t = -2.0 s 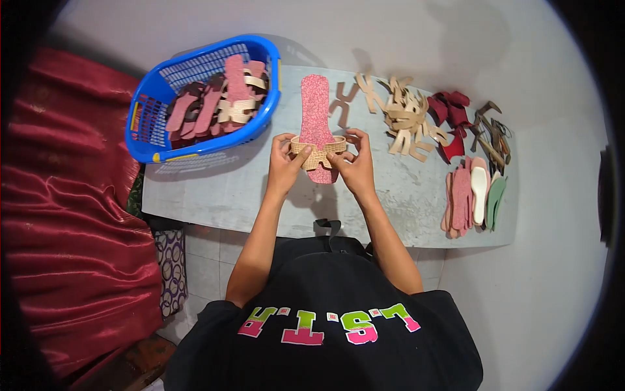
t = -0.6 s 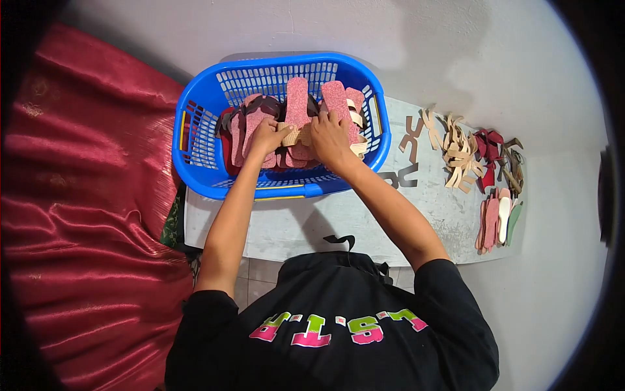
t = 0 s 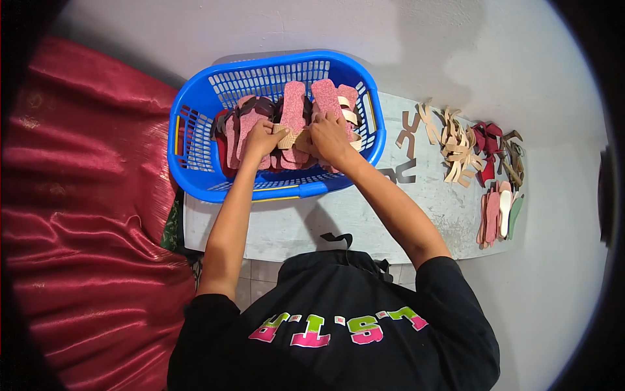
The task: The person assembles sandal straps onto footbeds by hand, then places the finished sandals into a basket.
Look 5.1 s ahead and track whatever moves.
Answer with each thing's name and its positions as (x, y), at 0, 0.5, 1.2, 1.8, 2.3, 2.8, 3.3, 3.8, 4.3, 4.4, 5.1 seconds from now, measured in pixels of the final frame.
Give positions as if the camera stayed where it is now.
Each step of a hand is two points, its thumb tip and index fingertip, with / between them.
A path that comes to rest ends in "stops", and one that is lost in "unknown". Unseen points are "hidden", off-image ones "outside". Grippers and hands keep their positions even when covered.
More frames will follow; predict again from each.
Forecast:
pink speckled footbed: (490, 217) (490, 217) (490, 217) (490, 217) (490, 217) (491, 217) (485, 225) (435, 207) (432, 211) stops
left hand: (286, 132)/(271, 127) (283, 128)/(266, 119) (320, 166)/(316, 159) (415, 224)/(419, 216) (482, 225)/(486, 219) (495, 206)/(506, 206) (481, 228)/(489, 210) (440, 228)/(430, 214) (431, 228)/(430, 219) (434, 221)/(434, 213) (459, 157)/(460, 147)
right hand: (315, 136)/(316, 132) (314, 140)/(313, 121) (361, 153)/(362, 140) (430, 227)/(435, 219) (488, 241)/(493, 237) (491, 239)/(499, 232) (495, 236)/(501, 226) (441, 230)/(441, 217) (439, 233)/(442, 220) (443, 227)/(445, 216) (464, 158)/(463, 156)

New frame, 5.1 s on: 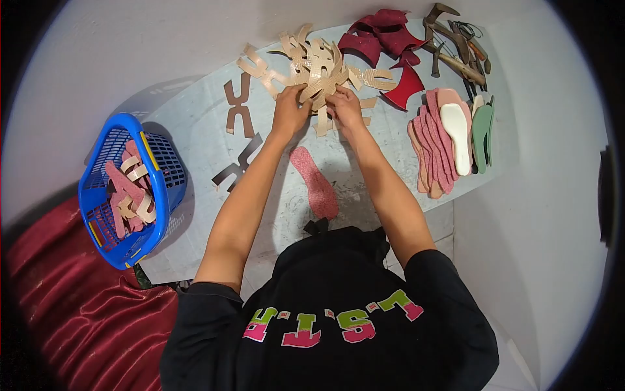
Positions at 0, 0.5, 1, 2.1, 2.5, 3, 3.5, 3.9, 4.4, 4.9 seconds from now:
pink speckled footbed: (316, 183) (316, 183) (316, 183) (313, 188) (298, 184) (297, 184) (299, 178) (300, 189) (299, 185) (297, 185)
beige woven H-shaped strap: (321, 90) (314, 125) (299, 188) (311, 175) (316, 191) (310, 182) (305, 177) (303, 178) (302, 188) (322, 191)
left hand: (311, 101)/(307, 84) (317, 163)/(310, 154) (270, 195)/(275, 190) (292, 207)/(293, 195) (293, 216)/(303, 207) (298, 211)/(293, 204) (289, 203)/(289, 205) (294, 212)/(288, 208) (290, 209)/(282, 205) (298, 214)/(289, 196)
right hand: (325, 95)/(333, 88) (328, 153)/(324, 133) (328, 196)/(327, 189) (320, 202)/(330, 181) (328, 190)/(333, 172) (322, 202)/(324, 189) (316, 204)/(318, 194) (313, 211)/(318, 201) (313, 213)/(319, 216) (328, 207)/(327, 190)

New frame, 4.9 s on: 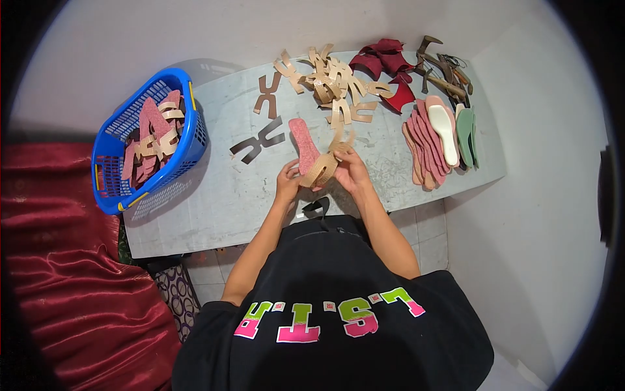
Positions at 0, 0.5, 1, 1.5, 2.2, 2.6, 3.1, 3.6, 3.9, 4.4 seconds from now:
pink speckled footbed: (308, 153) (308, 142) (309, 143) (314, 140) (322, 144) (316, 146) (315, 148) (313, 152) (314, 148) (325, 144)
beige woven H-shaped strap: (330, 156) (321, 153) (308, 161) (313, 162) (321, 167) (318, 169) (319, 171) (318, 176) (319, 170) (323, 165)
left hand: (306, 175)/(300, 161) (308, 169)/(304, 155) (299, 165)/(297, 161) (301, 164)/(300, 157) (294, 164)/(271, 162) (293, 161)/(300, 158) (301, 161)/(306, 165) (308, 165)/(307, 168) (305, 157)/(303, 154) (297, 166)/(288, 154)
right hand: (337, 152)/(336, 142) (323, 158)/(329, 151) (333, 151)/(353, 143) (324, 159)/(333, 145) (333, 161)/(340, 151) (329, 163)/(335, 153) (329, 164)/(335, 154) (326, 166)/(331, 155) (328, 164)/(333, 148) (334, 160)/(340, 148)

